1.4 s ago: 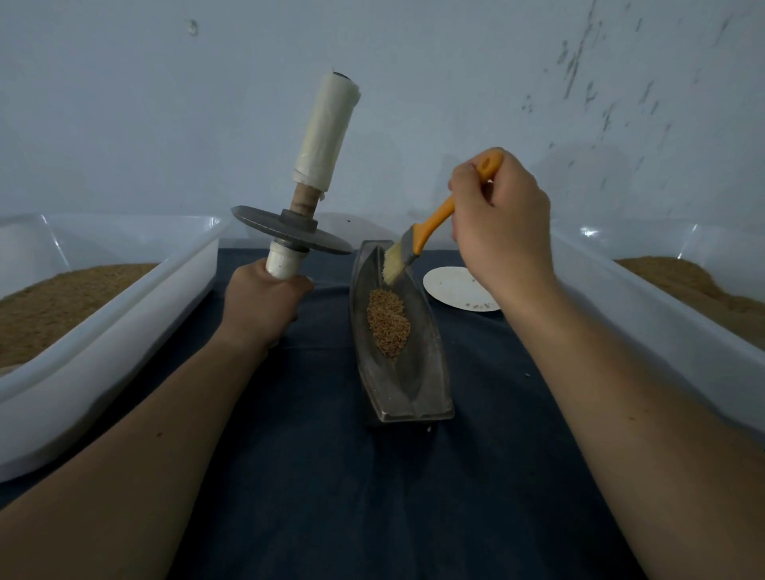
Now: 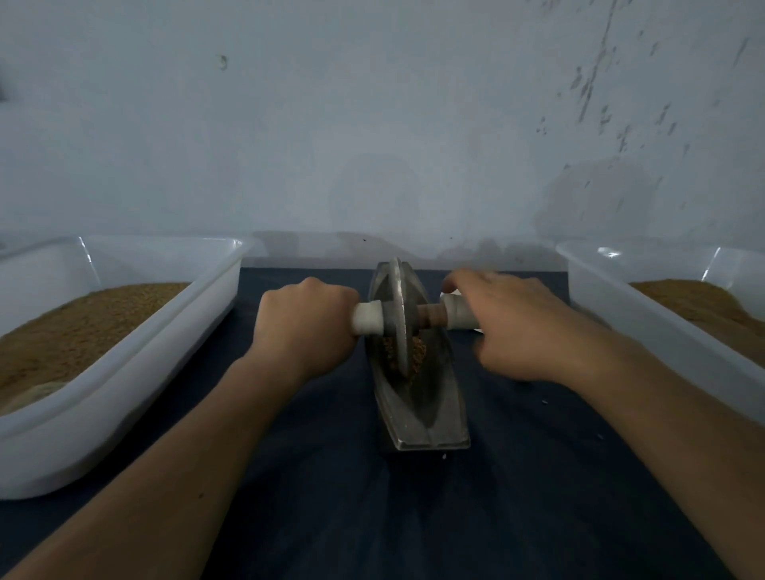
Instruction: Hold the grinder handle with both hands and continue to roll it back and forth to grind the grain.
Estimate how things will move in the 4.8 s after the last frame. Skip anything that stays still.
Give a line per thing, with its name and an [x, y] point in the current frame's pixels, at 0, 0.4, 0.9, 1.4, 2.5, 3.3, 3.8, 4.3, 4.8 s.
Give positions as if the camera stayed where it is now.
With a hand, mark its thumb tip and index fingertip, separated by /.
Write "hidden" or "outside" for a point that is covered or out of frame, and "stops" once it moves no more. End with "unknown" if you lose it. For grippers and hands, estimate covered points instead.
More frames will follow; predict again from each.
left hand: [349, 318]/[342, 319] [352, 303]/[355, 298] [348, 310]/[348, 308] [351, 319]/[347, 316] [346, 324]/[336, 318] [343, 329]/[338, 325] [343, 317]/[339, 317] [345, 308]/[343, 305] [348, 308]/[344, 306]
right hand: [476, 338]/[453, 299] [452, 324]/[458, 309] [453, 320]/[463, 318] [459, 340]/[468, 326] [457, 324]/[466, 321] [464, 330]/[474, 326] [452, 321]/[464, 317] [450, 318]/[462, 315] [448, 309]/[453, 304]

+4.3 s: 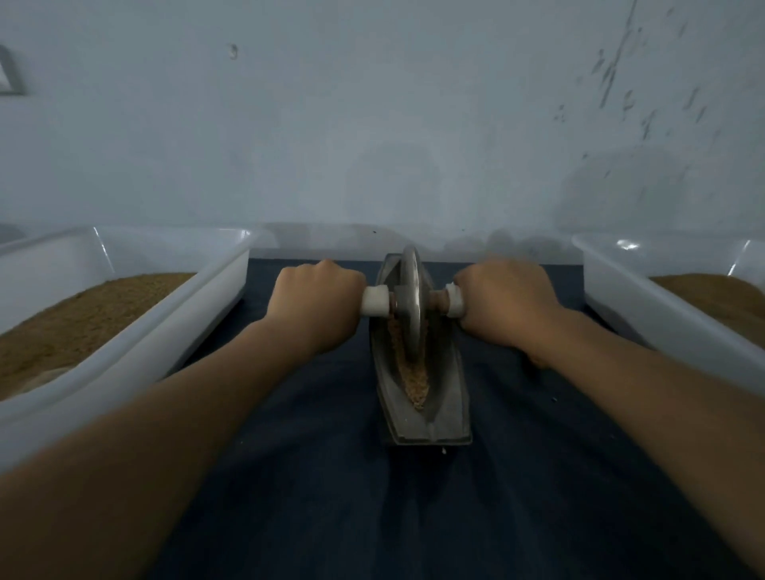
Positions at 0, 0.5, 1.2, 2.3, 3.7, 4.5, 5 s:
metal grinding wheel with taped handles: [412, 301] [404, 293] [416, 323] [415, 295] [415, 317] [416, 279] [412, 278]
left hand: [350, 299]/[349, 297] [354, 299]/[349, 298] [351, 326]/[344, 321] [358, 297]/[356, 292] [347, 308]/[348, 306] [357, 285]/[354, 276] [357, 281]/[355, 274]
right hand: [457, 311]/[470, 308] [456, 302]/[461, 296] [470, 345]/[482, 330] [463, 316]/[472, 311] [472, 323]/[481, 320] [457, 300]/[465, 297] [448, 291]/[457, 285]

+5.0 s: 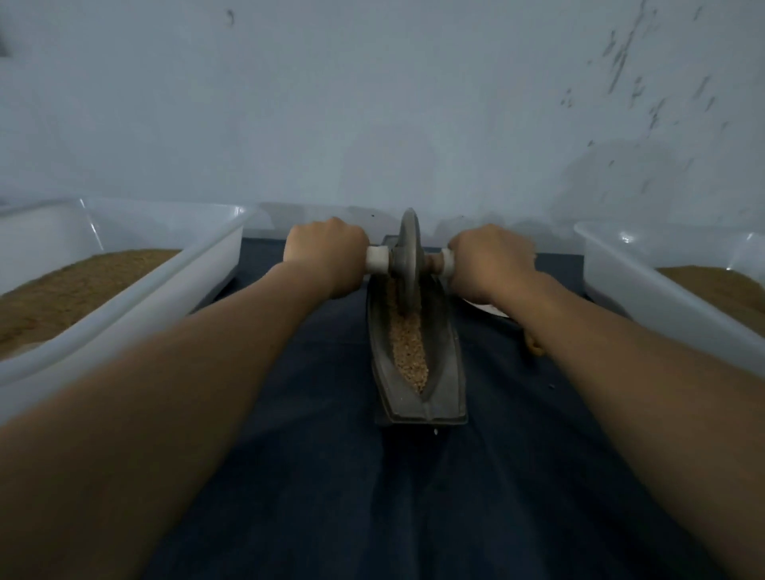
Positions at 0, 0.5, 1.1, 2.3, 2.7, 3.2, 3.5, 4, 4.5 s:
metal grinding wheel with taped handles: [410, 261] [411, 262] [410, 261] [408, 277] [410, 273] [404, 268] [423, 310] [409, 309] [412, 297]
left hand: [354, 262]/[352, 255] [355, 259]/[356, 258] [358, 259]/[361, 254] [352, 287]/[351, 280] [352, 278]/[349, 274] [349, 269]/[348, 267] [330, 313]/[333, 299] [331, 325]/[327, 313] [340, 306]/[338, 297]
right hand: [446, 275]/[456, 269] [446, 276]/[455, 272] [445, 274]/[453, 273] [461, 291]/[466, 288] [454, 281]/[459, 279] [449, 273]/[458, 268] [486, 327]/[497, 313] [482, 318]/[488, 307] [480, 314]/[488, 305]

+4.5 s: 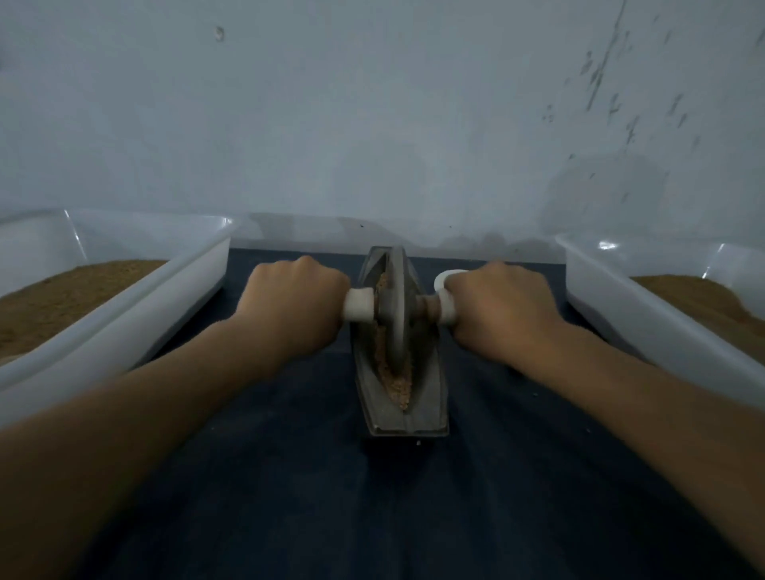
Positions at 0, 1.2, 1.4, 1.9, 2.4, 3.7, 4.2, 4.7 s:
metal grinding wheel with taped handles: [397, 306] [408, 318] [397, 279] [389, 281] [395, 289] [396, 307] [400, 291] [389, 285]
left hand: [326, 316]/[324, 307] [319, 318]/[321, 313] [338, 274]/[338, 272] [334, 278]/[334, 279] [332, 287]/[332, 283] [333, 305]/[326, 300] [334, 293]/[331, 288] [333, 291]/[332, 287]
right hand: [465, 323]/[471, 314] [466, 336]/[476, 322] [439, 292]/[444, 288] [435, 284]/[440, 279] [440, 299]/[447, 293] [463, 320]/[466, 310] [458, 311]/[459, 302] [447, 291]/[444, 286]

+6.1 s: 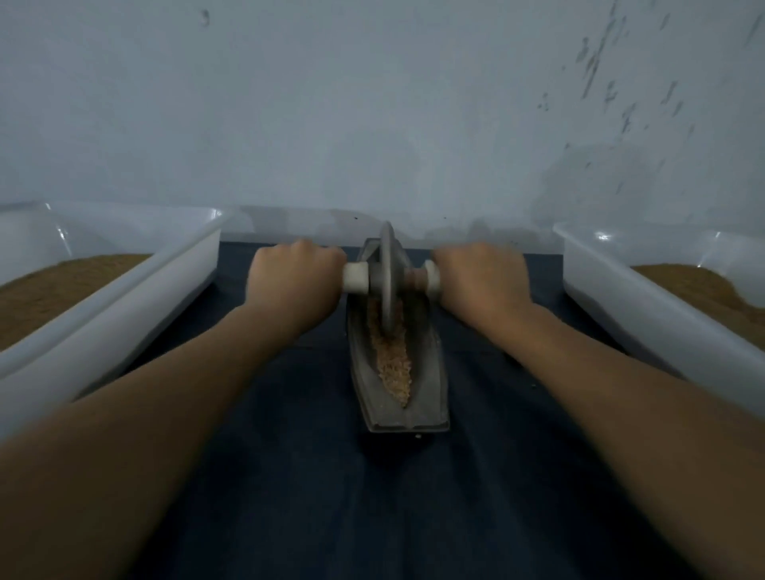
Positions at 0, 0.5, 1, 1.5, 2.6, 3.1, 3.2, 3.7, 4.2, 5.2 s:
metal grinding wheel with taped handles: [387, 277] [393, 300] [401, 305] [400, 315] [398, 307] [402, 317] [391, 292] [395, 314] [394, 308] [397, 315]
left hand: [327, 277]/[325, 275] [324, 291]/[323, 286] [313, 310]/[317, 299] [310, 321]/[310, 304] [309, 312]/[310, 301] [312, 319]/[310, 310] [323, 291]/[319, 291] [317, 313]/[314, 305] [322, 320]/[318, 308] [325, 323]/[317, 317]
right hand: [444, 287]/[444, 279] [453, 306]/[457, 296] [464, 315]/[471, 307] [473, 324]/[477, 310] [463, 307]/[477, 305] [471, 320]/[485, 312] [450, 301]/[461, 298] [463, 308]/[471, 305] [468, 321]/[477, 307] [478, 324]/[490, 307]

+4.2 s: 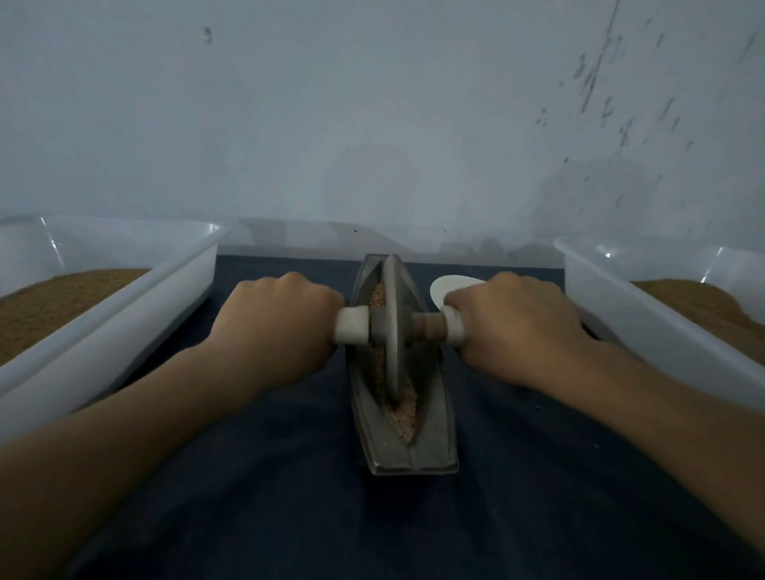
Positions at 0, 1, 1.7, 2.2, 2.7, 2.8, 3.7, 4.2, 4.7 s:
metal grinding wheel with taped handles: [393, 326] [396, 334] [388, 317] [394, 319] [402, 332] [397, 306] [393, 329] [400, 325] [393, 310]
left hand: [319, 338]/[315, 327] [322, 342]/[313, 336] [327, 310]/[325, 310] [325, 321]/[321, 316] [323, 334]/[314, 326] [331, 304]/[330, 300] [315, 331]/[312, 321] [313, 332]/[316, 319] [318, 313]/[322, 308]
right hand: [470, 340]/[479, 326] [480, 343]/[492, 326] [455, 312]/[458, 309] [464, 334]/[469, 319] [472, 342]/[477, 332] [448, 317]/[460, 312] [472, 340]/[478, 326] [472, 341]/[483, 330] [463, 324]/[465, 318]

